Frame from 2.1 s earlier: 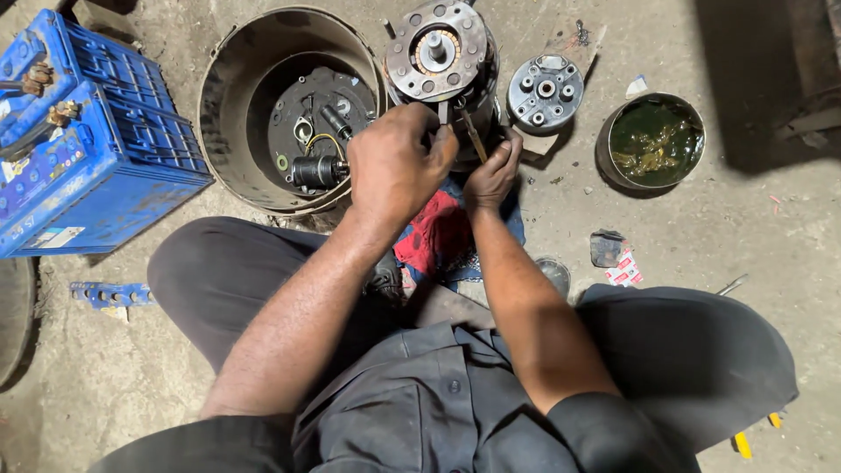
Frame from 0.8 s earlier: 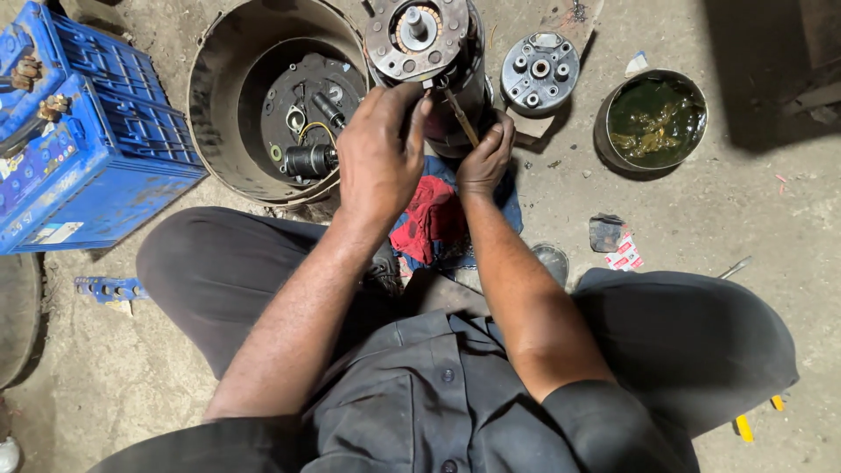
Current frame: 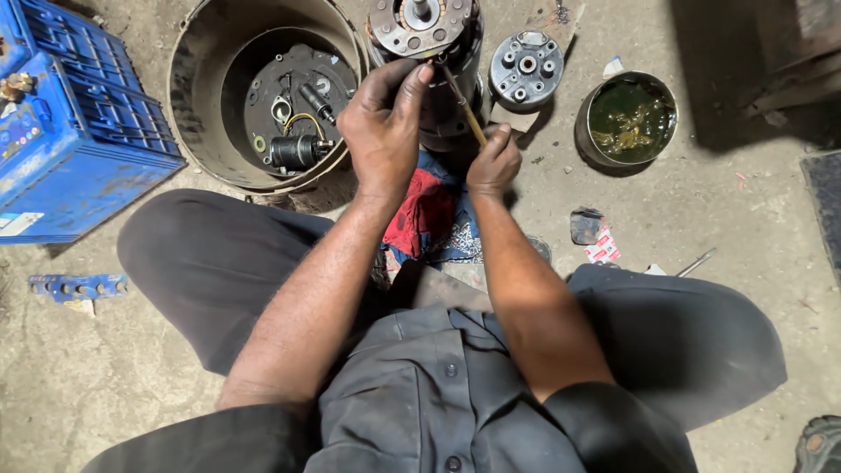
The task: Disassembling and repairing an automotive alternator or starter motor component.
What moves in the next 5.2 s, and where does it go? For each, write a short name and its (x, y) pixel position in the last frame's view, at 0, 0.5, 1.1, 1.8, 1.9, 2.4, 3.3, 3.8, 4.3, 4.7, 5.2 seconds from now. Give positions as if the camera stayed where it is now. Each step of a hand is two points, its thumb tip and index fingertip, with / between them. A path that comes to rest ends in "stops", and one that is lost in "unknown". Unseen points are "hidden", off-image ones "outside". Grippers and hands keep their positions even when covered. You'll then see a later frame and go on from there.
starter motor body with brush plate: (428, 63) (414, 63) (399, 51) (396, 46) (397, 49) (407, 58) stops
long yellow-handled tool: (473, 122) (488, 142) (533, 160) (519, 164) (518, 167) (637, 177) (829, 185) outside outside outside outside
green-handled screwdriver: hidden (467, 194) (467, 194) (467, 194) (467, 194) (467, 194) (513, 178) (574, 175) (580, 206) (611, 228) (711, 287)
left hand: (422, 72)/(412, 64) (404, 76)/(392, 62) (400, 66)/(380, 67) (377, 67)/(368, 85) (371, 67)/(364, 89) (448, 174)/(446, 177) (523, 191)/(518, 172) (596, 185)/(606, 133) (607, 227)/(632, 155) (636, 251)/(684, 170) (630, 210)/(654, 127)
right hand: (505, 124)/(489, 127) (520, 154)/(506, 164) (518, 182)/(516, 198) (509, 183)/(510, 193) (508, 186)/(511, 199) (659, 200)/(676, 199) (733, 183)/(722, 176) (816, 166)/(805, 157) (839, 193)/outside (761, 207)/(772, 203) (818, 269)/(818, 267)

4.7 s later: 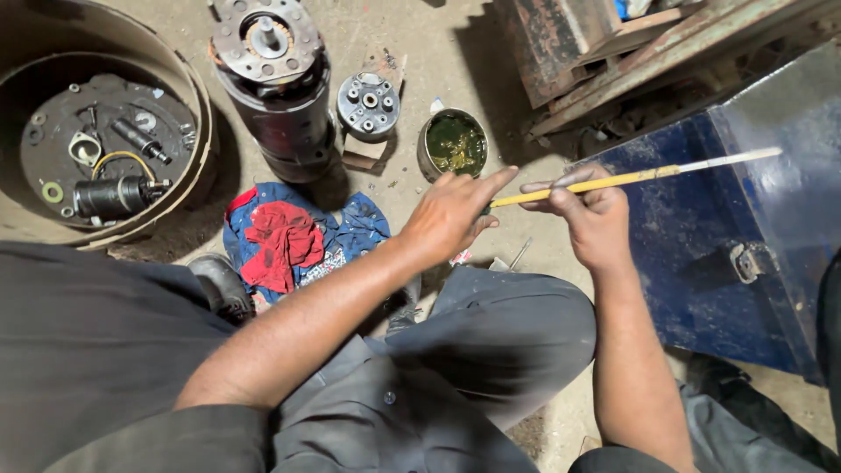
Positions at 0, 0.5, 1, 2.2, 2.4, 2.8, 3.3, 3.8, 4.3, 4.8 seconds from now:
starter motor body with brush plate: (280, 87) (280, 87) (280, 87) (337, 141) (326, 132) (308, 134) (301, 154) (322, 158) (301, 177) (308, 148)
long yellow-handled tool: (611, 181) (644, 226) hidden hidden hidden hidden hidden hidden hidden hidden
green-handled screwdriver: (484, 209) (547, 257) hidden hidden hidden hidden hidden hidden hidden hidden
left hand: (497, 232)/(514, 171) (490, 199)/(492, 145) outside (347, 85)/(333, 86) (326, 68)/(317, 74) (232, 148)/(218, 151) (382, 281)/(378, 273) (325, 238)/(295, 223) (235, 196)/(203, 158) (299, 199)/(286, 193)
right hand: (554, 188)/(558, 186) (586, 236)/(585, 236) (507, 342)/(513, 340) (321, 197)/(358, 154) (325, 192)/(351, 154) (371, 92)/(339, 80) (358, 93)/(317, 87) (362, 87)/(322, 84) (351, 131)/(320, 92) (296, 185)/(332, 90)

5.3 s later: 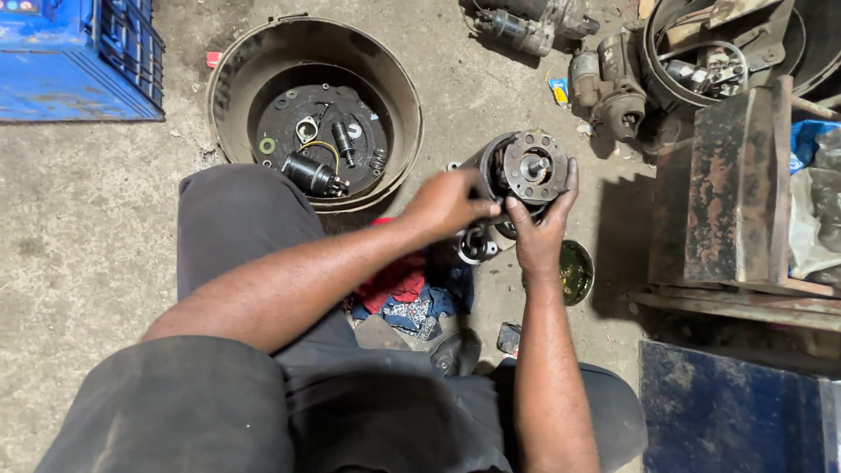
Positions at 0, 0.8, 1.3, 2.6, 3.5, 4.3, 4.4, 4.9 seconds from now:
starter motor body with brush plate: (506, 184) (507, 194) (506, 191) (523, 207) stops
red rag: (397, 281) (397, 281) (397, 281) (397, 281) (431, 312) (456, 362) (458, 364) (435, 315)
pale green washer: (267, 145) (267, 145) (267, 145) (267, 145) (267, 145) (306, 148) (311, 149) (336, 151)
left hand: (496, 213)/(480, 197) (503, 213)/(533, 135) (500, 211)/(526, 139) (281, 127)/(274, 119) (303, 134)/(288, 119) (290, 173)/(289, 171) (290, 168)/(288, 166) (337, 151)/(327, 150)
right hand: (507, 200)/(575, 160) (508, 217)/(563, 157) (508, 211)/(547, 156) unknown

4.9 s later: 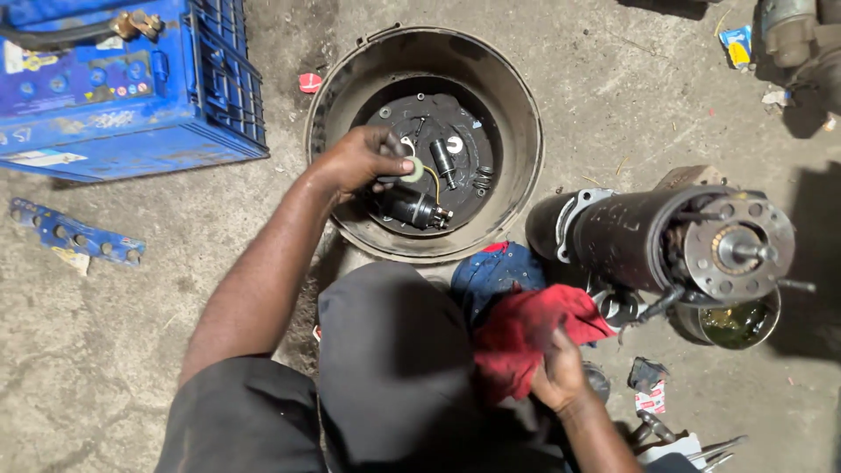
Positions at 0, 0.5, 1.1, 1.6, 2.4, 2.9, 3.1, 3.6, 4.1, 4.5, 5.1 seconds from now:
red rag: (532, 335) (513, 336) (521, 326) (515, 318) (520, 313) (504, 327) (505, 350) (505, 452) (520, 401) (520, 385) (530, 373)
black solenoid with yellow wire: (410, 206) (426, 207) (428, 174) (440, 94) (437, 152) stops
pale green washer: (411, 168) hidden hidden hidden hidden hidden hidden hidden hidden (528, 339) (543, 342)
dark flat washer: hidden hidden hidden hidden hidden hidden (474, 365) outside (536, 431) (520, 379) (539, 376)
left hand: (413, 165)/(403, 162) (415, 202)/(418, 194) (410, 196)/(411, 167) (418, 130)/(399, 98) (388, 190)/(382, 189) (413, 176)/(400, 165) (448, 293)/(423, 276) (524, 420)/(496, 393) (518, 340)/(512, 319) (516, 257)/(534, 291) (530, 296)/(541, 282)
right hand: (552, 318)/(518, 309) (524, 333)/(509, 311) (520, 333)/(511, 311) (521, 320)/(506, 310) (534, 319)/(522, 305) (516, 316)/(512, 326) (505, 344)/(511, 337) (547, 450)/(516, 360) (516, 358)/(504, 327) (526, 347)/(521, 330) (541, 339)/(529, 321)

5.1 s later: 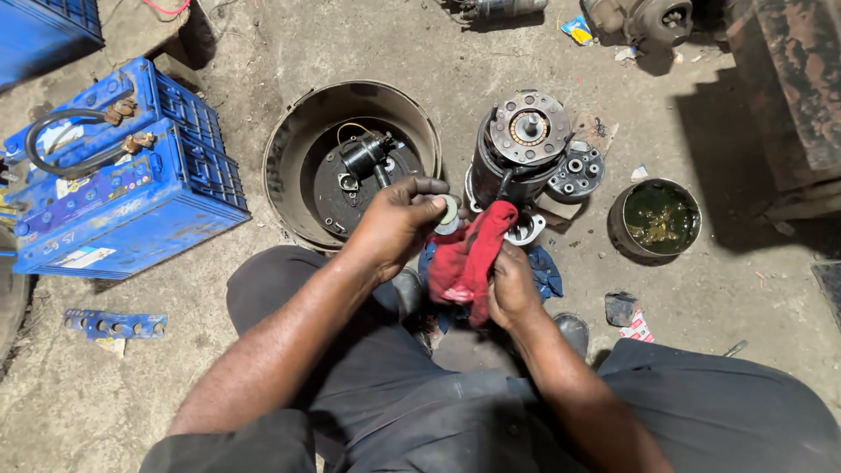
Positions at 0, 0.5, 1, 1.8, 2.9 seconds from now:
red rag: (470, 260) (484, 262) (490, 263) (472, 258) (448, 270)
pale green washer: (447, 210) hidden hidden (454, 228) (530, 118)
dark flat washer: (445, 226) (474, 235) hidden hidden hidden
left hand: (434, 191)/(447, 188) (460, 229)/(472, 207) (465, 252)/(483, 222) (465, 229)/(460, 217) (523, 135)/(521, 101)
right hand: (482, 246)/(470, 237) (507, 241)/(471, 228) (506, 245)/(472, 227) (482, 240)/(471, 224) (455, 271)/(440, 263)

